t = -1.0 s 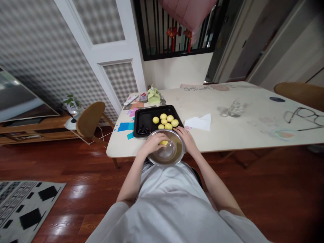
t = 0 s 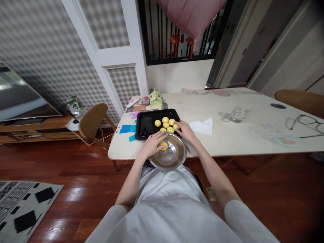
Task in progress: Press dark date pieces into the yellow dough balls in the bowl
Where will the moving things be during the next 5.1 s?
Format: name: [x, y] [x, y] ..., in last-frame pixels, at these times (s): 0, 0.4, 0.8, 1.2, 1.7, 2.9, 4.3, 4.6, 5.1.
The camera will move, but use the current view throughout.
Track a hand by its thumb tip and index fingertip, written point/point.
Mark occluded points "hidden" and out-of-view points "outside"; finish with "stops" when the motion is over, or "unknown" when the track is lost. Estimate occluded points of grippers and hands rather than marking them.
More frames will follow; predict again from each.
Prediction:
yellow dough ball: [176, 126] [180, 125] [174, 147] [171, 147] stops
yellow dough ball: [157, 123] [157, 123] [157, 123] [157, 123] [157, 123] [160, 149] [167, 159] stops
yellow dough ball: [170, 130] [170, 130] [170, 130] [170, 130] [170, 130] [170, 130] [174, 127] [165, 145] [157, 154]
left hand: [167, 146]/[169, 136] [167, 146]/[169, 136] [168, 148]/[169, 137] [167, 149]/[168, 140] [165, 144]/[168, 137] [160, 153]/[166, 149] [162, 166]/[168, 148] [160, 164]/[162, 138] [159, 163]/[161, 139]
right hand: [175, 129]/[174, 123] [178, 129]/[178, 122] [175, 150]/[170, 144] [173, 149]/[165, 143] [183, 139]/[178, 134] [180, 144]/[175, 134] [173, 130]/[171, 124] [167, 148]/[162, 141] [162, 156]/[153, 156]

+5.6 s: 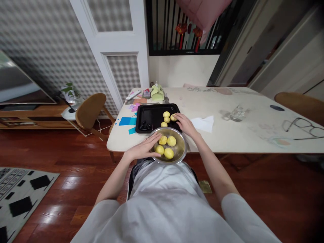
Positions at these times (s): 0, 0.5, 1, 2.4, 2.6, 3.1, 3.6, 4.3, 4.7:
yellow dough ball: [174, 117] [174, 119] [176, 146] stops
yellow dough ball: [164, 125] [164, 125] [164, 125] [164, 124] [164, 124] [162, 131] [166, 144] stops
left hand: [160, 157]/[163, 136] [160, 157]/[164, 136] [165, 156]/[171, 141] [162, 124]/[168, 125] [162, 127]/[168, 125] [163, 134]/[168, 129] [167, 146]/[170, 144] [167, 148]/[172, 145] [162, 142]/[167, 133]
right hand: [176, 122]/[170, 118] [173, 122]/[171, 117] [176, 151]/[172, 142] [183, 136]/[176, 132] [183, 136]/[176, 132] [184, 135]/[176, 131] [183, 135]/[176, 131] [165, 122]/[166, 119] [166, 123]/[167, 119]

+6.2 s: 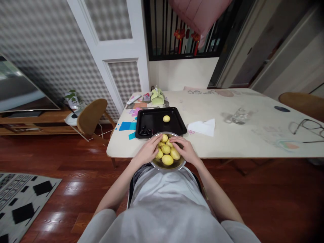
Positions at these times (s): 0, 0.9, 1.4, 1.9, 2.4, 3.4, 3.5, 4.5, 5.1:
right hand: [173, 143]/[169, 143] [173, 143]/[169, 143] [173, 143]/[168, 143] [173, 143]/[169, 143] [173, 143]/[168, 143] [173, 143]/[169, 143] [173, 143]/[169, 143] [172, 143]/[169, 143] [167, 122]/[161, 118]

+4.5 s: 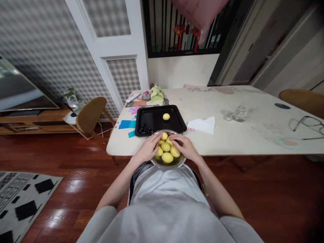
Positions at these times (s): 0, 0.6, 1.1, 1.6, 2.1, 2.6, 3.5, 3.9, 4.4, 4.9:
yellow dough ball: [166, 117] [166, 117] [172, 129] [179, 143] stops
dark date piece: hidden hidden hidden hidden hidden [140, 130] [165, 140] stops
dark date piece: hidden hidden hidden hidden hidden hidden hidden hidden [145, 125] [155, 137]
left hand: [157, 146]/[165, 134] [157, 146]/[166, 134] [157, 146]/[167, 134] [158, 146]/[167, 134] [149, 136]/[154, 127] [142, 130]/[143, 129] [166, 142]/[170, 140] [146, 129]/[150, 126] [143, 126]/[147, 123] [156, 137]/[159, 134]
right hand: [172, 141]/[169, 141] [167, 120]/[161, 116] [171, 133]/[166, 127] [177, 146]/[173, 139] [182, 143]/[174, 136] stops

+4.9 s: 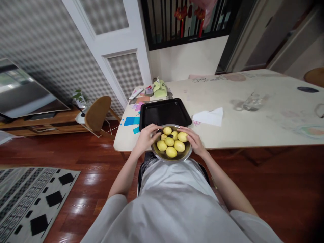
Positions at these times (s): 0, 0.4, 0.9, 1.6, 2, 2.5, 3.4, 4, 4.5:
dark date piece: [158, 132] [163, 140] stops
dark date piece: hidden hidden hidden [152, 124] [175, 139] [175, 141] stops
dark date piece: hidden hidden hidden hidden hidden hidden [154, 127] [157, 131] [165, 146]
left hand: [159, 133]/[163, 129] [165, 143]/[166, 137] [149, 126]/[152, 123] [152, 123]/[155, 122] [175, 140]/[178, 135] [166, 133]/[168, 130] [148, 130]/[156, 126] [156, 132]/[161, 130] [163, 146]/[170, 143]

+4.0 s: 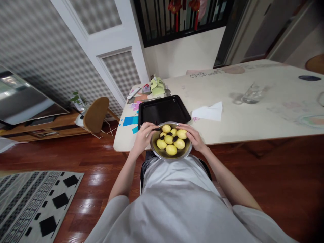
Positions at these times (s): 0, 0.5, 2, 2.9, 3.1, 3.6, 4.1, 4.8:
dark date piece: [156, 129] [165, 144] stops
dark date piece: hidden hidden [152, 123] [172, 146] stops
dark date piece: hidden hidden hidden hidden hidden hidden [149, 123] [165, 133]
left hand: [155, 130]/[160, 128] [162, 144]/[170, 141] [152, 125]/[153, 121] [171, 146]/[171, 146] [172, 147]/[171, 146] [145, 126]/[148, 124] [150, 125]/[153, 121] [166, 134]/[170, 131]

